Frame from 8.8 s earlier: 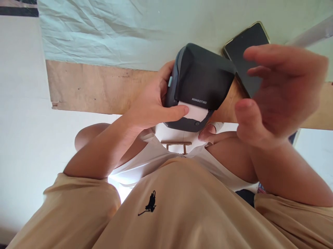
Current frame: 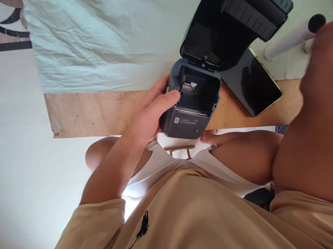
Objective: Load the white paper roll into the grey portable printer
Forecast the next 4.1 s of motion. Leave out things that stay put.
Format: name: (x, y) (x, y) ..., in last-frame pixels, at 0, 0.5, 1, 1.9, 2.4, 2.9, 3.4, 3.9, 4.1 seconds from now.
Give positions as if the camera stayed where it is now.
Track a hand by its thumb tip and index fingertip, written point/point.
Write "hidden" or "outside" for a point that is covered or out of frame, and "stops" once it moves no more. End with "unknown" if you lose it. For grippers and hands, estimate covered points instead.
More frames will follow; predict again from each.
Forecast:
thin white paper roll: (294, 38) (229, 70) (202, 83) (194, 104) (193, 120) (190, 118) (188, 123) (188, 120) (189, 117)
left hand: (180, 85)/(189, 82) (179, 86)/(189, 81) (180, 83)/(187, 83) (185, 119)/(177, 64) (184, 121)/(181, 69) (181, 96)/(179, 74) (185, 103)/(185, 84) (177, 89)/(186, 81) (152, 70)/(182, 82)

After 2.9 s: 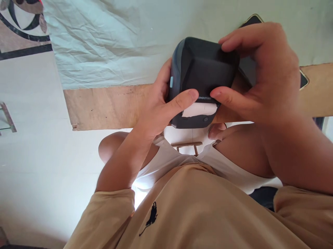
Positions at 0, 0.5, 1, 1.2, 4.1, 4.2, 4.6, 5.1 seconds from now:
grey portable printer: (202, 83) (205, 82) (203, 83) (202, 80) (204, 90) stops
thin white paper roll: (200, 109) (197, 114) (198, 111) (199, 108) (314, 17) stops
left hand: (192, 83)/(189, 62) (196, 91)/(195, 71) (188, 75)/(198, 68) (162, 57)/(194, 69) (195, 69)/(200, 73) (196, 67)/(200, 73) (200, 65)/(202, 79) (204, 79)/(201, 70)
right hand: (214, 90)/(217, 52) (214, 100)/(222, 54) (216, 95)/(220, 46) (219, 96)/(221, 48) unknown

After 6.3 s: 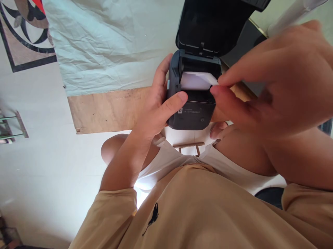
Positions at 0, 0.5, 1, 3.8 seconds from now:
thick white paper roll: (198, 81) (195, 94) (196, 110) hidden
left hand: (186, 83)/(179, 56) (186, 116)/(173, 56) (191, 112)/(178, 59) (192, 71)/(187, 83)

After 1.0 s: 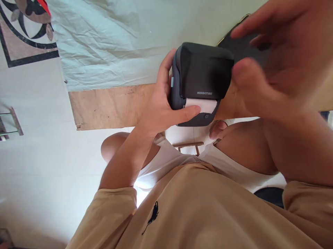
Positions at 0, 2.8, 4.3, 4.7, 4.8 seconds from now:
left hand: (197, 108)/(186, 54) (201, 65)/(193, 79) (193, 65)/(196, 77) (188, 66)/(195, 81) (188, 68)/(195, 80)

